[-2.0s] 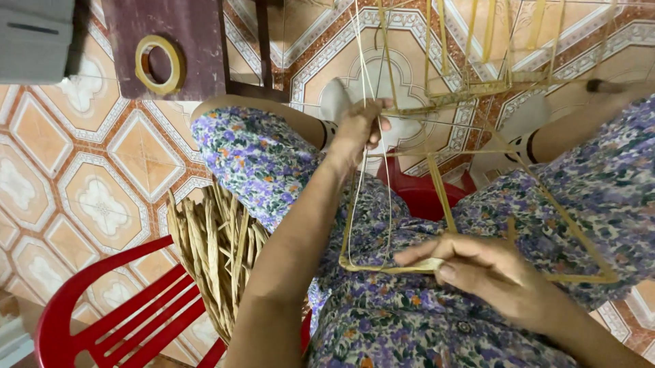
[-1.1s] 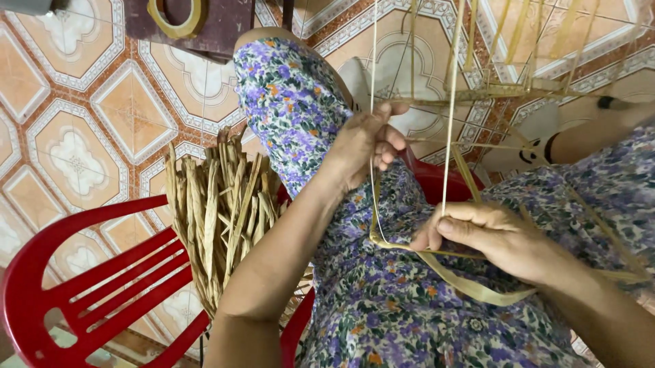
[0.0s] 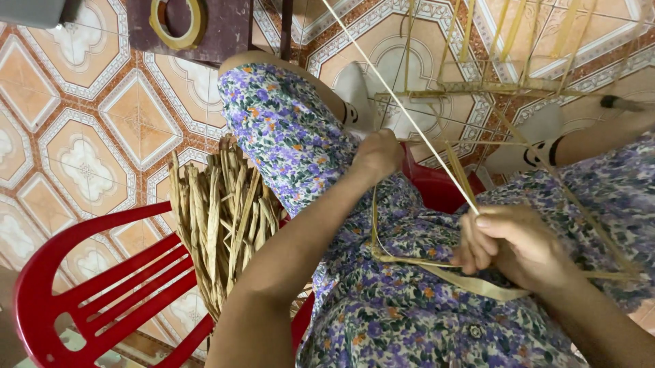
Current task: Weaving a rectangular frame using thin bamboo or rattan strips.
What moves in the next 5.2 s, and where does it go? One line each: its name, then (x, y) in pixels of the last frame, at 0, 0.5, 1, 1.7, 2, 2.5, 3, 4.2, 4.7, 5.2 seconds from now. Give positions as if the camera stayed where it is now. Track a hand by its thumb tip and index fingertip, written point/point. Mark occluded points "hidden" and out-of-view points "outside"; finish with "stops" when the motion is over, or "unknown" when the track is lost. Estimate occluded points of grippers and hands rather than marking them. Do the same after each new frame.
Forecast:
yellow rectangular frame: (455, 164) (450, 168) (408, 176) (467, 93) (475, 78) (486, 68) (485, 58) (462, 145) (459, 188) (458, 208)
flat tan dried fiber strip: (481, 288) (465, 300) (449, 349) (441, 279) (441, 279) (450, 281) (455, 274) (460, 289) (428, 260) (424, 240)
thin pale rattan strip: (404, 112) (399, 115) (411, 174) (494, 101) (490, 67) (463, 69) (429, 68) (590, 214) (571, 160) (397, 120)
left hand: (394, 151)/(387, 151) (378, 152)/(377, 144) (320, 117)/(319, 108) (338, 32)/outside outside outside outside (383, 72)/(375, 59) (400, 227)/(414, 215) (402, 206)/(410, 213)
right hand: (487, 221)/(492, 252) (467, 227)/(472, 259) (455, 238)/(464, 277) (465, 147)/(448, 149) (456, 155)/(442, 159) (440, 142)/(445, 140) (421, 127)/(426, 128) (464, 254)/(439, 246) (463, 184)/(451, 195) (435, 243)/(434, 229)

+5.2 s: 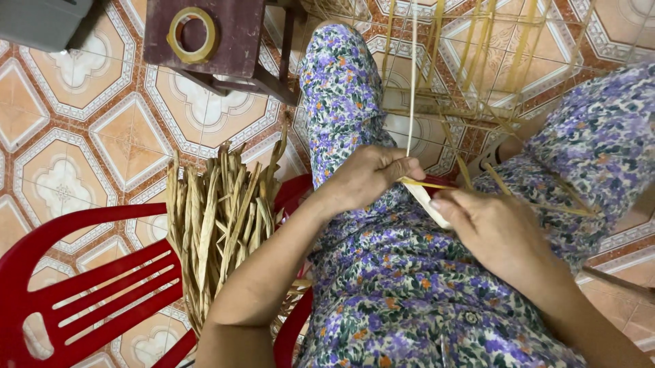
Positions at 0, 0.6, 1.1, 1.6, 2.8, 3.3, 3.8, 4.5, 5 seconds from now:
yellow rectangular frame: (463, 166) (459, 160) (457, 169) (469, 166) (468, 165) (486, 181) (481, 168) (479, 161) (474, 162)
flat tan dried fiber strip: (430, 206) (479, 219) (489, 139) (446, 149) (422, 103) (424, 212) (464, 136) (426, 140) (421, 144)
thin pale rattan strip: (412, 92) (384, 90) hidden hidden hidden hidden hidden hidden hidden
left hand: (416, 165)/(419, 177) (393, 153)/(393, 154) (405, 184)/(427, 148) (415, 184)/(423, 176) (417, 185)/(412, 177) (410, 195)/(412, 182) (412, 181)/(403, 190) (406, 179)/(412, 177) (409, 177)/(411, 175)
right hand: (441, 206)/(438, 198) (446, 189)/(427, 196) (480, 115)/(448, 122) (435, 207)/(432, 179) (526, 113)/(478, 121) (423, 210)/(415, 218) outside outside outside

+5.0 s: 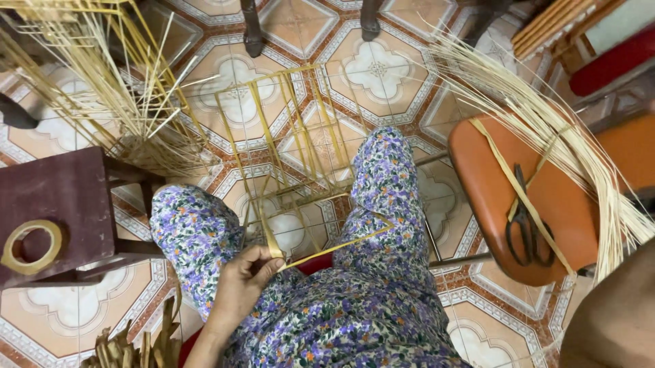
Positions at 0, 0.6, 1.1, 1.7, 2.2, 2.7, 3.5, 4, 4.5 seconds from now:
yellow rectangular frame: (310, 233) (298, 257) stops
flat tan dried fiber strip: (270, 237) (276, 264) stops
thin pale rattan strip: (601, 72) outside (337, 192) (345, 236) (299, 161) (300, 133) (326, 142) (246, 187) (176, 199)
left hand: (279, 264)/(281, 261) (296, 248)/(284, 224) (186, 176)/(218, 170) (260, 193)/(287, 182) (313, 196)/(336, 192) (283, 188)/(283, 167) outside (194, 171)/(234, 179) outside/(24, 210)
right hand: (630, 101)/(626, 98) (493, 45)/(492, 46) (458, 125)/(452, 139) (306, 152)/(289, 147) (261, 77)/(247, 86) (273, 105)/(270, 131) (322, 140)/(325, 167) (264, 189)/(245, 193) (364, 188)/(354, 185)

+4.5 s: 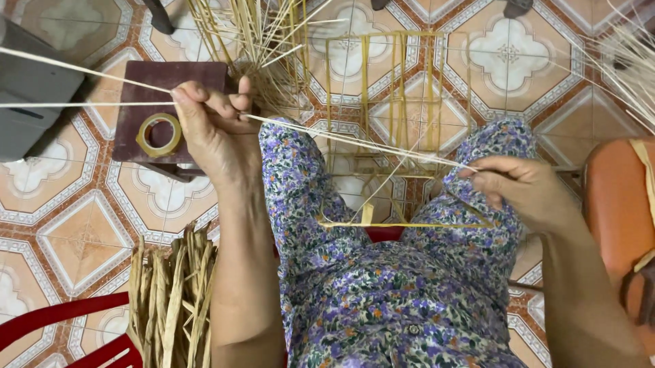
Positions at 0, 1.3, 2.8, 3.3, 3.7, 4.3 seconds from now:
yellow rectangular frame: (399, 206) (398, 204) (421, 197) (409, 204) stops
flat tan dried fiber strip: (367, 214) (370, 206) (404, 161) (388, 191) (381, 228) (401, 200)
thin pale rattan strip: (307, 131) hidden (337, 211) (401, 216) stops
left hand: (169, 96)/(201, 99) (360, 210)/(353, 206) (371, 225)/(373, 211) (365, 226)/(364, 223) (379, 225)/(375, 227) (382, 221)/(383, 217)
right hand: (478, 181)/(466, 175) (541, 203)/(537, 204) (387, 214)/(387, 210) (403, 244)/(397, 219) (386, 249)/(379, 228) (414, 186)/(419, 188)

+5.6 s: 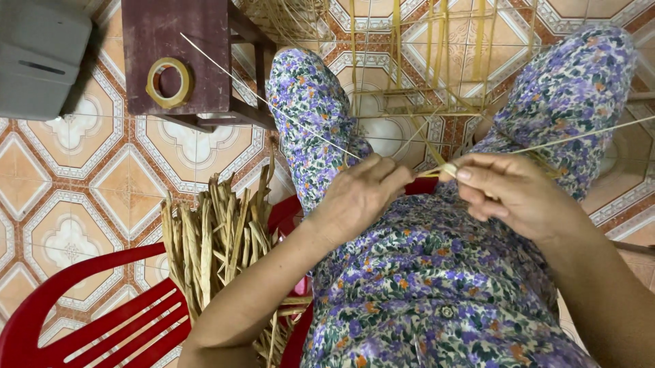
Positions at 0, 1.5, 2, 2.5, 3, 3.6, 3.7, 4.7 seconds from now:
yellow rectangular frame: (435, 153) (439, 161) (438, 165) (441, 165) (442, 162) (435, 165) (434, 165) (424, 143)
flat tan dried fiber strip: (448, 171) (437, 194) (431, 160) (432, 194) (470, 174) (430, 193) (427, 190) (424, 148)
thin pale rattan strip: (420, 174) (416, 128) (411, 132) (429, 144) (354, 166) (440, 163) (434, 154) (242, 126)
left hand: (401, 188)/(405, 177) (413, 146)/(412, 156) (426, 172)/(411, 167) (429, 173)/(418, 167) (433, 192)/(433, 177) (433, 176)/(423, 191) (425, 176)/(421, 192) (422, 184)/(419, 186)
right hand: (461, 174)/(447, 185) (462, 214)/(450, 214) (524, 141)/(486, 139) (438, 210)/(432, 202) (475, 149)/(450, 151) (429, 213)/(424, 190) (432, 205)/(423, 195) (435, 125)/(437, 122)

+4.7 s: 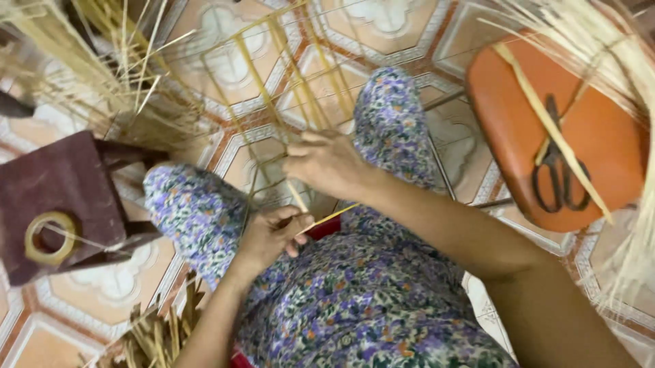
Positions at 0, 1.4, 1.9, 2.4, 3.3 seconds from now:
yellow rectangular frame: (297, 189) (319, 186) (317, 188) (314, 191) (318, 187)
flat tan dried fiber strip: (296, 194) (302, 180) (294, 171) stops
thin pale rattan strip: (113, 246) (224, 257) (227, 253) (219, 259) (226, 251)
left hand: (310, 224)/(311, 225) (313, 210)/(315, 215) (307, 206)/(309, 209) stops

